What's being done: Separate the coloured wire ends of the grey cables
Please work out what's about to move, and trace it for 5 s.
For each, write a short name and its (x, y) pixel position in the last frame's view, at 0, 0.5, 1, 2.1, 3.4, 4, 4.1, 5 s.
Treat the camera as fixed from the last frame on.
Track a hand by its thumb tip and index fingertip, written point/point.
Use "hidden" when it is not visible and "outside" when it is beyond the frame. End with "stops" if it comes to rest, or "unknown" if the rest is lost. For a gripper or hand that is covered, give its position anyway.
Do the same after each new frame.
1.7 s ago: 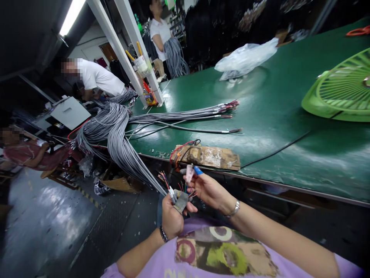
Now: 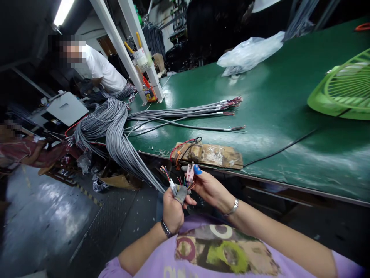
grey cables with coloured wire ends: (172, 185) (173, 195) (175, 199) (174, 198) (171, 191) (166, 189) (167, 189) (169, 192)
left hand: (184, 186)/(184, 192) (184, 194)/(185, 201) (187, 200)/(187, 207) (186, 200)/(186, 206) (182, 193)/(182, 199) (180, 192)/(180, 197) (180, 192)/(180, 197) (182, 194)/(182, 200)
right hand: (194, 166)/(188, 172) (192, 183)/(190, 190) (191, 198)/(192, 200) (187, 199)/(189, 199) (185, 192)/(185, 191) (194, 200)/(195, 201) (195, 195)/(194, 197) (198, 179)/(200, 189)

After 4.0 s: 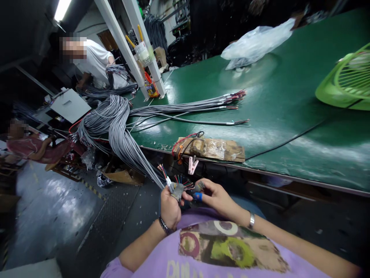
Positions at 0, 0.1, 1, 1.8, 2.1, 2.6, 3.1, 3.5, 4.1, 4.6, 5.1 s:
grey cables with coloured wire ends: (169, 182) (170, 182) (171, 185) (171, 184) (169, 182) (176, 177) (176, 178) (175, 180) (173, 178) (175, 179) (178, 189)
left hand: (183, 185)/(182, 190) (183, 185)/(182, 190) (184, 186)/(184, 192) (184, 187)/(184, 191) (183, 185)/(183, 190) (190, 179)/(190, 184) (190, 180)/(190, 186) (188, 181)/(188, 187) (186, 179)/(186, 184) (187, 179)/(187, 185) (190, 189)/(190, 197)
right hand: (196, 192)/(197, 193) (197, 188)/(196, 190) (200, 173)/(202, 182) (189, 188)/(193, 190) (194, 190)/(196, 192) (200, 158)/(192, 170) (196, 158)/(189, 161) (200, 156)/(190, 162) (195, 160)/(188, 164) (196, 159)/(188, 165) (193, 183)/(197, 186)

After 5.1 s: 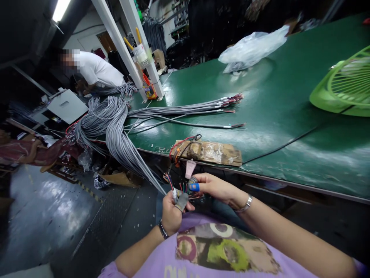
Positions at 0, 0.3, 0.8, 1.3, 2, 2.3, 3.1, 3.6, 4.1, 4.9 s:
grey cables with coloured wire ends: (175, 193) (186, 195) (177, 189) (169, 188) (166, 185) (170, 180) (173, 188) (172, 180) stops
left hand: (187, 193)/(187, 201) (199, 201)/(197, 212) (189, 193)/(192, 200) (182, 190)/(186, 193) (180, 187)/(185, 194) (185, 184)/(189, 192) (186, 188)/(190, 195) (186, 180)/(190, 188) (187, 183)/(190, 190) (186, 182)/(188, 188)
right hand: (190, 187)/(194, 190) (188, 190)/(192, 194) (190, 192)/(193, 195) (185, 188)/(190, 190) (197, 168)/(191, 177) (193, 165)/(190, 175) (194, 163)/(187, 169) (193, 164)/(189, 170) (195, 163)/(189, 168) (193, 162)/(186, 167)

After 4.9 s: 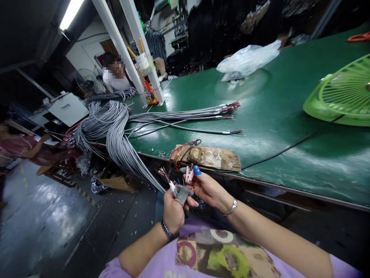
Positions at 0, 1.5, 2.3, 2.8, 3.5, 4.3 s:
left hand: (186, 187)/(188, 192) (185, 190)/(187, 196) (187, 189)/(188, 194) (187, 194)/(189, 202) (185, 188)/(187, 193) (182, 188)/(184, 195)
right hand: (193, 167)/(186, 172) (193, 169)/(190, 177) (197, 167)/(189, 176) (190, 192)/(191, 194) (194, 167)/(188, 175) (193, 168)/(186, 172)

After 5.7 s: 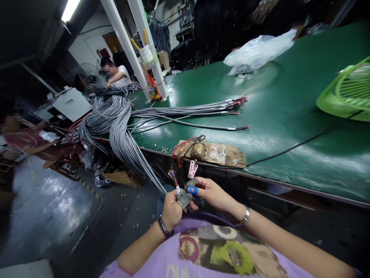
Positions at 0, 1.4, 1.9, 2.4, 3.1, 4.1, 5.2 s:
grey cables with coloured wire ends: (178, 190) (173, 189) (174, 191) (178, 192) (171, 187) (176, 181) (176, 177)
left hand: (191, 192)/(194, 205) (185, 190)/(188, 199) (184, 191)/(188, 197) (191, 194)/(191, 201) (184, 189)/(186, 196) (190, 184)/(191, 189) (191, 180)/(192, 185)
right hand: (188, 189)/(190, 192) (190, 187)/(190, 189) (188, 191)/(190, 193) (192, 183)/(196, 186) (195, 182)/(196, 190) (198, 161)/(188, 169) (195, 163)/(188, 168)

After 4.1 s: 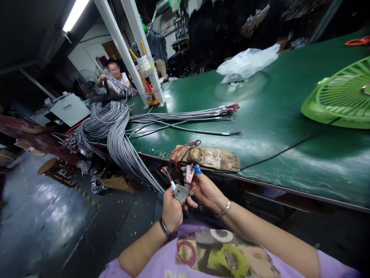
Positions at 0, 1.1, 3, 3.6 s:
grey cables with coloured wire ends: (173, 185) (173, 182) hidden (172, 218)

